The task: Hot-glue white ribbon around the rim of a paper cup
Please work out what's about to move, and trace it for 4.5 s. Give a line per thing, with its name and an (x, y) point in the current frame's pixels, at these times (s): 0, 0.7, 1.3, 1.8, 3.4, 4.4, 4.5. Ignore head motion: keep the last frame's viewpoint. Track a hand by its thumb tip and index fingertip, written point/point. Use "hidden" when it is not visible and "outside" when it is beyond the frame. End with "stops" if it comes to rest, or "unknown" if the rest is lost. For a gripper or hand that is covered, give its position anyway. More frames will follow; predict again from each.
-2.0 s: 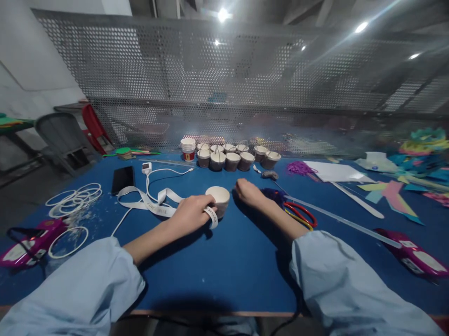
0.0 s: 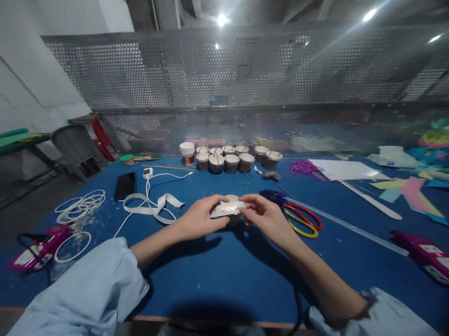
blue hot glue gun: (272, 198) (272, 198) (272, 198) (272, 198) hidden (255, 219) (256, 219)
left hand: (225, 217)/(230, 204) (226, 195)/(227, 196) (226, 195)/(229, 189) (227, 195)/(232, 198) (229, 198)/(225, 198) (230, 202)/(227, 201) (230, 202)/(227, 201)
right hand: (240, 208)/(239, 203) (241, 196)/(239, 199) stops

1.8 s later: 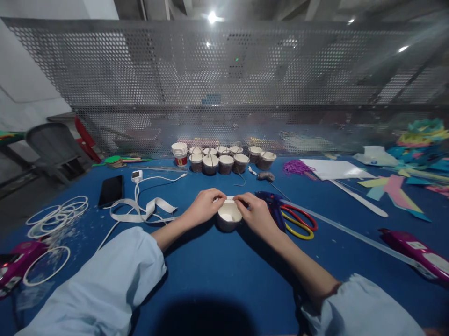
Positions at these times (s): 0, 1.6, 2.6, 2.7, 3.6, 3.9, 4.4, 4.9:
blue hot glue gun: (272, 204) hidden (251, 223) (252, 223) (252, 224) (249, 226) (250, 224) (252, 222)
left hand: (222, 199)/(227, 202) (225, 202)/(220, 201) (226, 205)/(222, 205) stops

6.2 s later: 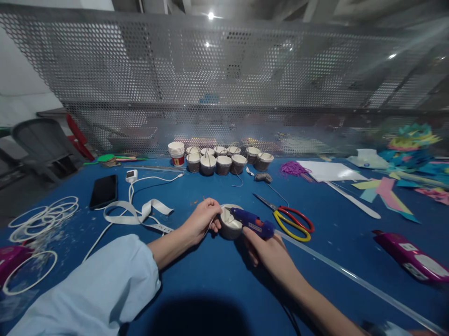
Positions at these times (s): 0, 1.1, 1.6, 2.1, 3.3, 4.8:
blue hot glue gun: (253, 223) (265, 230) (265, 211) (277, 224) stops
right hand: (243, 226)/(251, 250) (250, 230)/(254, 249) (255, 212)/(254, 213) unknown

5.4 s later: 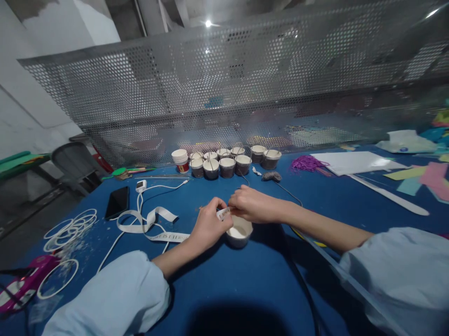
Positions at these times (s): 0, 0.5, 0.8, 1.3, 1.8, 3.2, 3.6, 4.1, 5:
blue hot glue gun: (278, 233) (278, 233) (278, 233) (272, 222) (271, 215) (259, 230) stops
left hand: (226, 216)/(225, 212) (225, 214)/(224, 209) (225, 210)/(222, 209) (213, 233)/(215, 212) (220, 214)/(234, 209) (222, 213)/(224, 209) stops
right hand: (232, 211)/(236, 215) (237, 211)/(236, 213) (248, 189)/(242, 190) (288, 240)/(279, 223) (273, 226)/(269, 226) (251, 234)/(254, 239) (250, 233)/(254, 239) (251, 233)/(257, 241) (250, 234)/(257, 243)

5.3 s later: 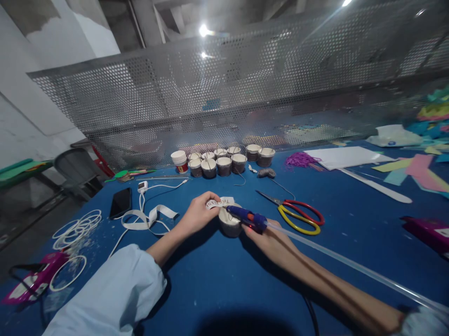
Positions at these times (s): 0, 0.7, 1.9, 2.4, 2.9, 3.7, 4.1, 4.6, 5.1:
blue hot glue gun: (248, 217) (246, 220) (261, 207) (265, 214) (265, 214) (265, 214) (265, 214) (265, 214) (262, 212)
left hand: (219, 208)/(220, 204) (217, 208)/(219, 204) (220, 210)/(221, 207) (219, 211)/(222, 208) (219, 211)/(223, 209) (222, 211)/(224, 205) (221, 210)/(221, 202) (221, 208)/(220, 202) (217, 219)/(215, 216)
right hand: (244, 223)/(248, 231) (244, 226)/(245, 233) (255, 212)/(255, 216) (287, 222)/(278, 208) (234, 205)/(230, 202) (231, 209)/(233, 209) (228, 206)/(232, 211) (273, 170)/(268, 176) (274, 228)/(267, 215)

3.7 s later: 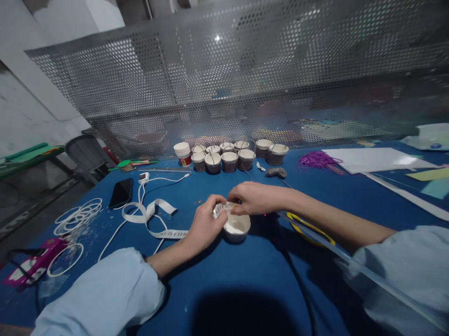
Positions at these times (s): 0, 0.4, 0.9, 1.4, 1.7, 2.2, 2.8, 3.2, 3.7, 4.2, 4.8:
blue hot glue gun: (275, 227) (275, 227) (275, 227) (268, 219) (268, 215) (270, 212) (275, 214) (283, 214) (260, 218) (257, 213) (250, 219)
left hand: (223, 211)/(226, 206) (222, 211)/(223, 202) (222, 209)/(222, 201) (216, 221)/(215, 216) (209, 241)/(211, 222) (204, 210)/(219, 197) (206, 221)/(225, 220) (214, 213)/(226, 209) (220, 206)/(227, 207) stops
right hand: (233, 210)/(236, 210) (230, 207)/(234, 212) (286, 171)/(279, 177) (280, 237)/(273, 221) (263, 224)/(264, 216) (269, 223)/(270, 225) (273, 226)/(269, 229) (277, 228)/(266, 226) (259, 228)/(271, 245) (258, 225)/(263, 226) (248, 226)/(245, 230)

